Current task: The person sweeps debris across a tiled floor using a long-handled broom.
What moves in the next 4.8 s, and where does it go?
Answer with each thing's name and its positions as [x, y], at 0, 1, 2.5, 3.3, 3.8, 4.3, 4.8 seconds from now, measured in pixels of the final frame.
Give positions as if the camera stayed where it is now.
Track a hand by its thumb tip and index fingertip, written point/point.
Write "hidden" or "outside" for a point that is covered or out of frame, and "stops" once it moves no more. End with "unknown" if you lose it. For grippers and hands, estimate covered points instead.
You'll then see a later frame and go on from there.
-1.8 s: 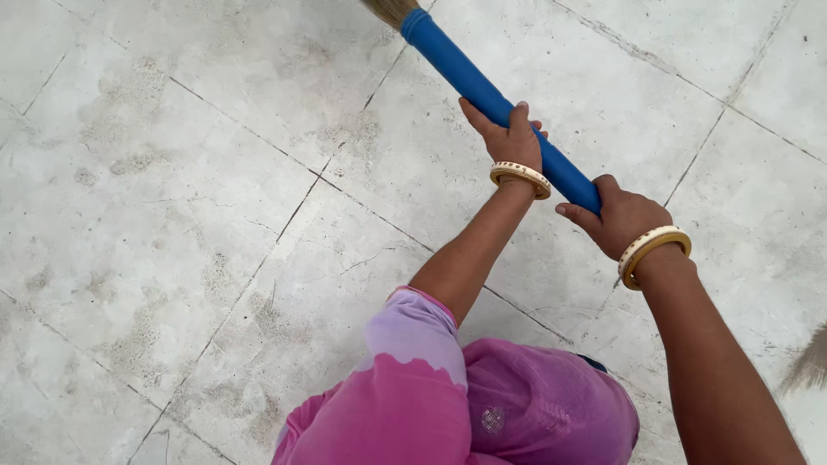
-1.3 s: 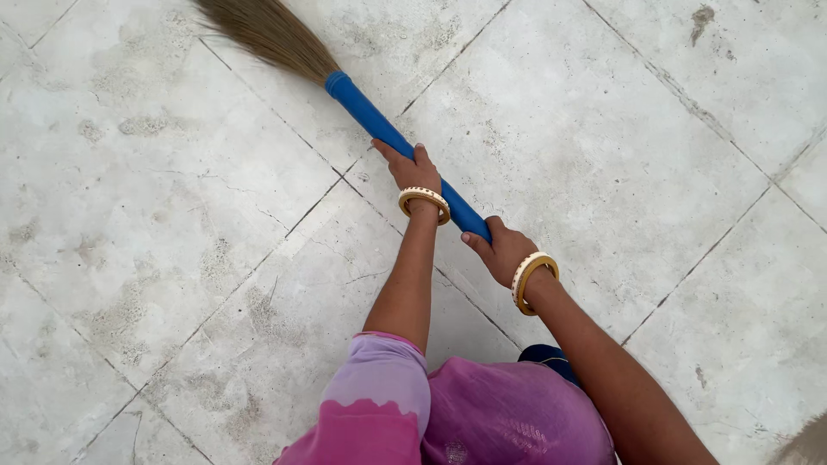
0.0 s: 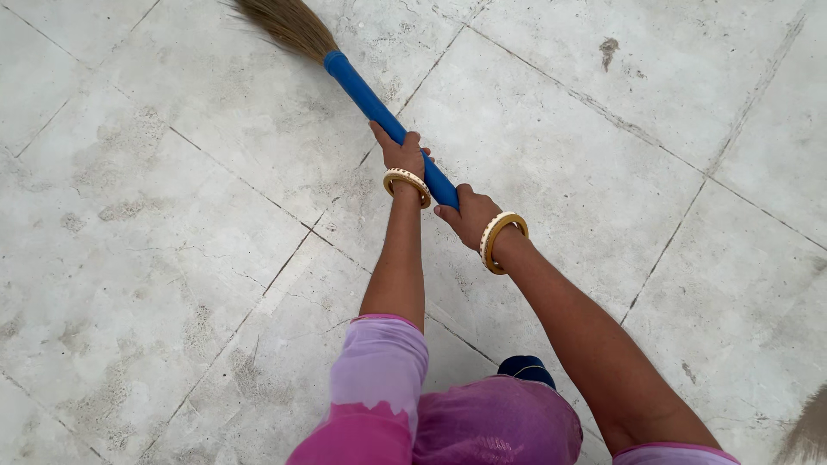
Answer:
grass broom with blue handle: [346, 75] [674, 405] outside outside outside outside outside
left hand: [414, 137]/[370, 124] outside outside outside outside outside outside
right hand: [438, 208]/[459, 212] outside outside outside outside outside outside

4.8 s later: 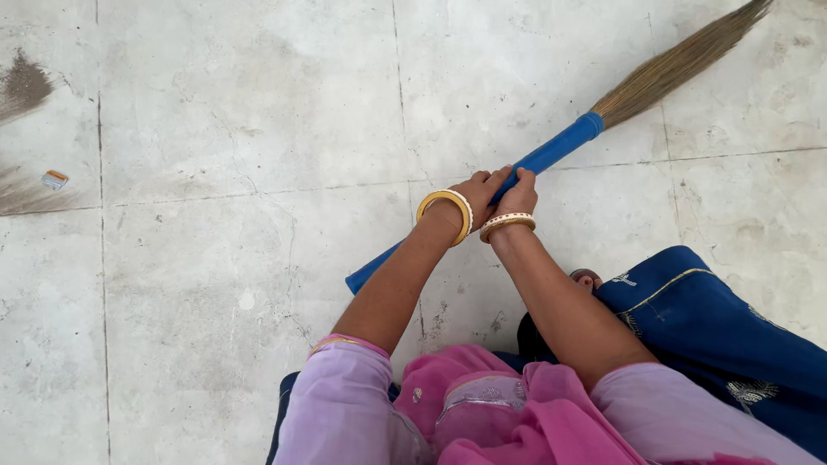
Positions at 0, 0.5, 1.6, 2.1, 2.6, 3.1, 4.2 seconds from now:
grass broom with blue handle: [575, 134] [386, 81] [781, 38] outside outside outside outside
left hand: [497, 207]/[512, 162] [443, 191]/[404, 169] [697, 138]/[661, 119] [696, 117]/[655, 94] [792, 240]/[800, 218] [797, 268]/[799, 251] [805, 291]/[819, 280]
right hand: [524, 169]/[504, 175] [400, 147]/[411, 154] [712, 75]/[699, 89] [660, 62]/[656, 69] outside/[820, 237] outside/[812, 284] outside

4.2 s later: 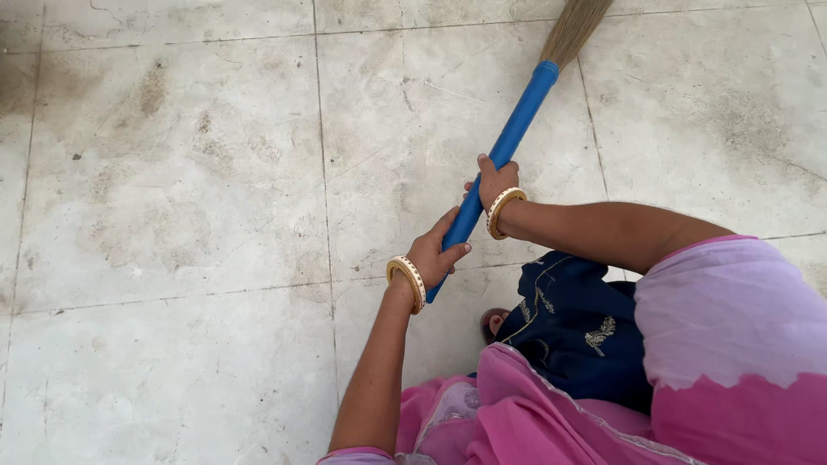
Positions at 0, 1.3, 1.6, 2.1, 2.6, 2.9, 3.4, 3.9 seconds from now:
grass broom with blue handle: [538, 88] [392, 102] [314, 107] [0, 306] [304, 138] [123, 195] outside outside
left hand: [471, 247]/[456, 207] [405, 234]/[383, 197] [381, 226]/[352, 195] [220, 282]/[189, 298] [326, 257]/[312, 222] [268, 267]/[240, 250] [57, 352]/[37, 340] [51, 364]/[66, 345]
right hand: [483, 155]/[490, 167] [379, 173]/[401, 159] [337, 179]/[356, 161] [184, 297]/[153, 248] [306, 194]/[324, 179] [222, 240]/[235, 212] [19, 332]/outside [59, 321]/[67, 276]

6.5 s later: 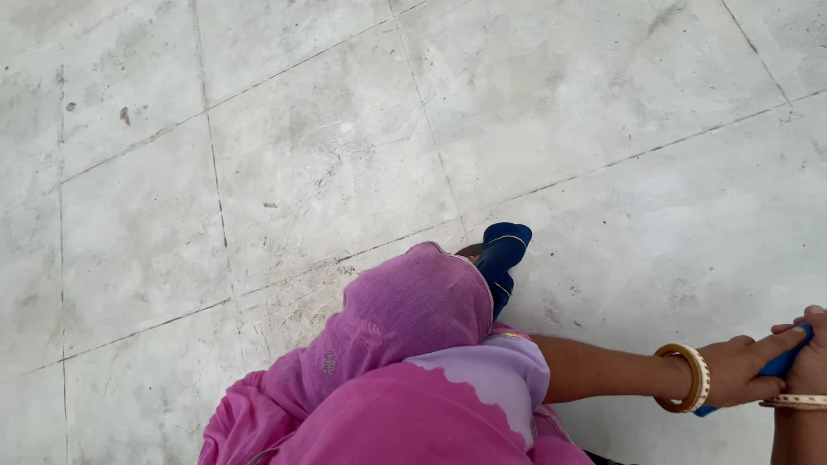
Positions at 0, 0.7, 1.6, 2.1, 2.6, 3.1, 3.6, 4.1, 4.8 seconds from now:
grass broom with blue handle: [783, 358] outside outside [706, 136] outside outside outside outside outside
left hand: [802, 383]/[822, 327] outside [677, 448]/[709, 417] [634, 314]/[629, 268] outside outside outside outside outside

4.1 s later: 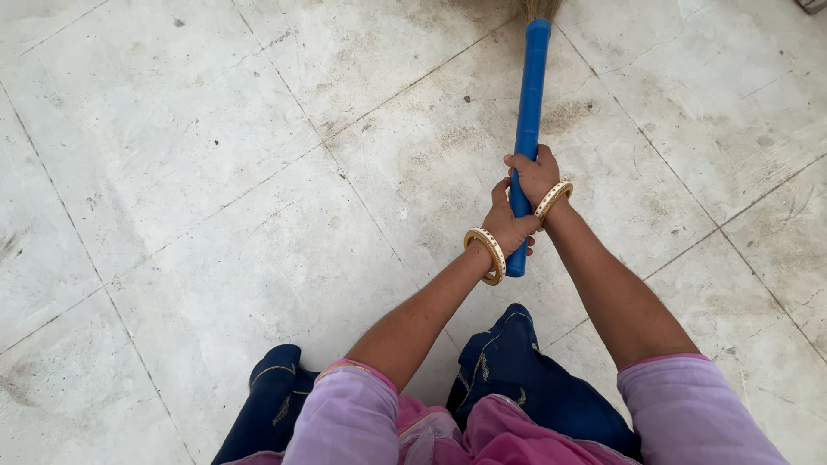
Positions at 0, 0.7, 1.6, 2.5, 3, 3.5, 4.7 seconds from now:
grass broom with blue handle: [536, 49] [474, 135] [168, 77] outside outside [49, 29] outside
left hand: [541, 224]/[506, 178] [361, 253]/[371, 203] [156, 163]/[146, 116] [272, 26]/outside [248, 88]/[229, 93] [178, 162]/[152, 155] [53, 314]/[38, 286]
right hand: [507, 159]/[519, 155] [392, 184]/[412, 198] [170, 85]/[210, 86] outside [224, 80]/[246, 68] [134, 129]/[157, 121] [38, 220]/[66, 215]

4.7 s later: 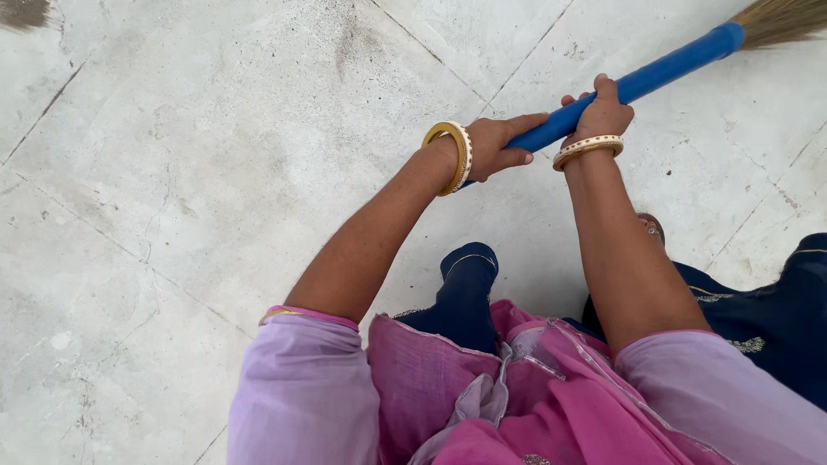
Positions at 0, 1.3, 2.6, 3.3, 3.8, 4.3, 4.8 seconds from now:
grass broom with blue handle: [704, 50] [455, 31] outside [361, 158] [212, 72] [136, 287] [97, 66]
left hand: [527, 161]/[538, 117] [539, 215]/[499, 197] [495, 32]/[476, 49] [427, 129]/[400, 158] [374, 52]/[325, 91] [230, 195]/[216, 235] [292, 100]/[264, 98]
right hand: [602, 78]/[597, 89] [469, 143]/[478, 133] outside [499, 133]/[511, 119] [433, 84]/[421, 57] [290, 176]/[306, 152] [288, 131]/[322, 129]

